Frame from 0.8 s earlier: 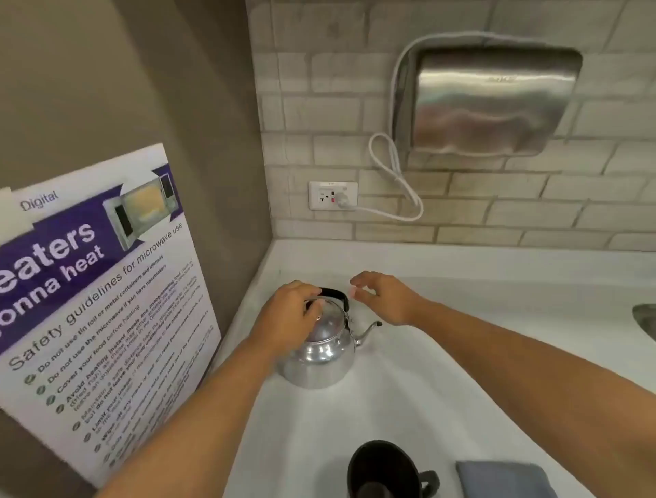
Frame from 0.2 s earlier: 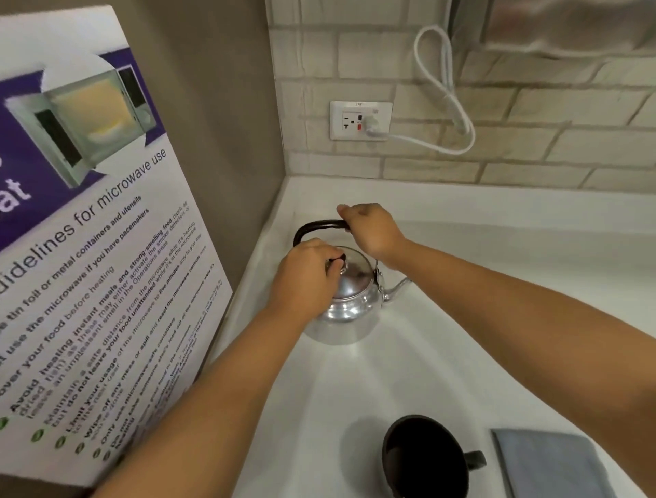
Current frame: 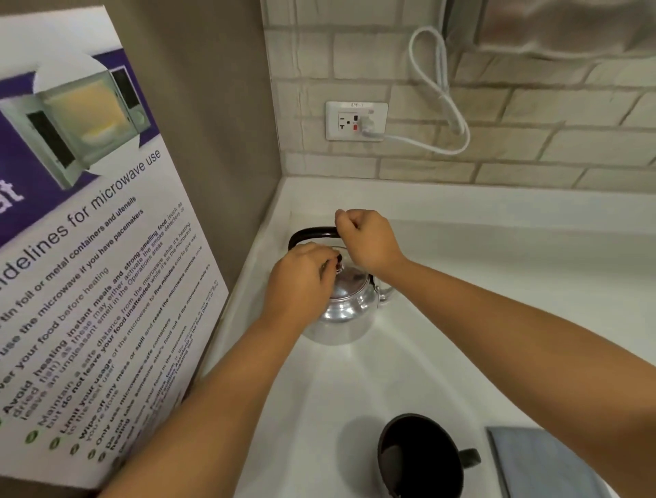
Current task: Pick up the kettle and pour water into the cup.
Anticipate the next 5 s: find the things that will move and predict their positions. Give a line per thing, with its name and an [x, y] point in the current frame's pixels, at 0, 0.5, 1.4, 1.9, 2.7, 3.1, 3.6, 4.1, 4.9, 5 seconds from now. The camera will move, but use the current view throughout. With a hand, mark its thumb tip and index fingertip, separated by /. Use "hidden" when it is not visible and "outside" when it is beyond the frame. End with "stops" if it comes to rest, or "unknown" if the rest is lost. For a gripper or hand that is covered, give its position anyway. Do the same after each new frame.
silver kettle with black handle: [339, 298] [340, 285] [322, 452] [345, 470] [334, 478] [332, 468] [340, 451] [346, 469] [347, 345] [346, 328]
left hand: [330, 258]/[337, 252] [285, 185]/[284, 229] [264, 281]/[244, 351] [328, 293]/[298, 354] [398, 255]/[344, 300] [418, 245]/[366, 291] [413, 246]/[362, 287] [344, 279]/[315, 341] [264, 203]/[260, 247] [279, 202]/[269, 234]
right hand: [339, 211]/[356, 237] [349, 166]/[354, 210] [482, 399]/[500, 453] [484, 386]/[495, 432] [484, 389]/[490, 433] [485, 388]/[490, 434] [484, 389]/[488, 434] [483, 388]/[492, 436] [499, 367]/[512, 408] [512, 328]/[524, 370]

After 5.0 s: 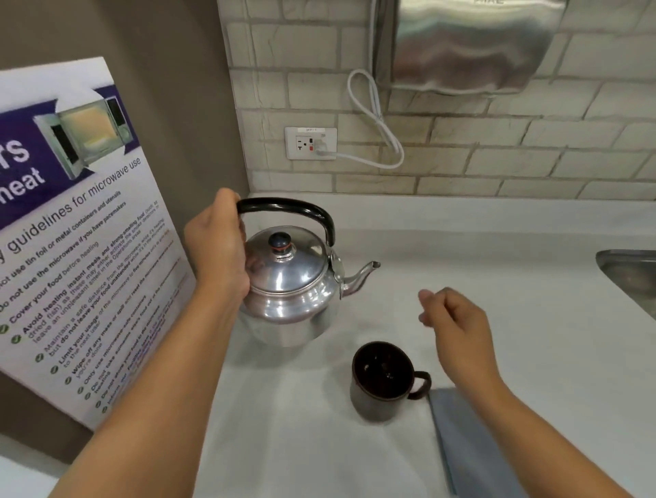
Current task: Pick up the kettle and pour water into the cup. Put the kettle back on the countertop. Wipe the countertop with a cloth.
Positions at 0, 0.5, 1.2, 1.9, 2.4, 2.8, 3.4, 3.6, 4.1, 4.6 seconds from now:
folded gray cloth: [477, 447] [477, 447] [477, 447] [477, 447] [481, 441] [441, 368] [422, 489] [325, 459] [299, 388] [305, 380]
left hand: [236, 197]/[228, 220] [269, 230]/[261, 247] [283, 216]/[263, 243] [281, 205]/[267, 225] [325, 389]/[318, 367] [327, 385]/[319, 360] [321, 385]/[318, 359] [296, 373]/[299, 355] [323, 417]/[311, 370] [326, 415]/[322, 366]
right hand: [425, 291]/[435, 323] [311, 214]/[317, 224] [306, 219]/[322, 235] [336, 218]/[347, 231] [454, 443]/[444, 399] [424, 375]/[419, 340] outside/[386, 461] [298, 495]/[289, 433] outside/[382, 444] [425, 439]/[432, 392]

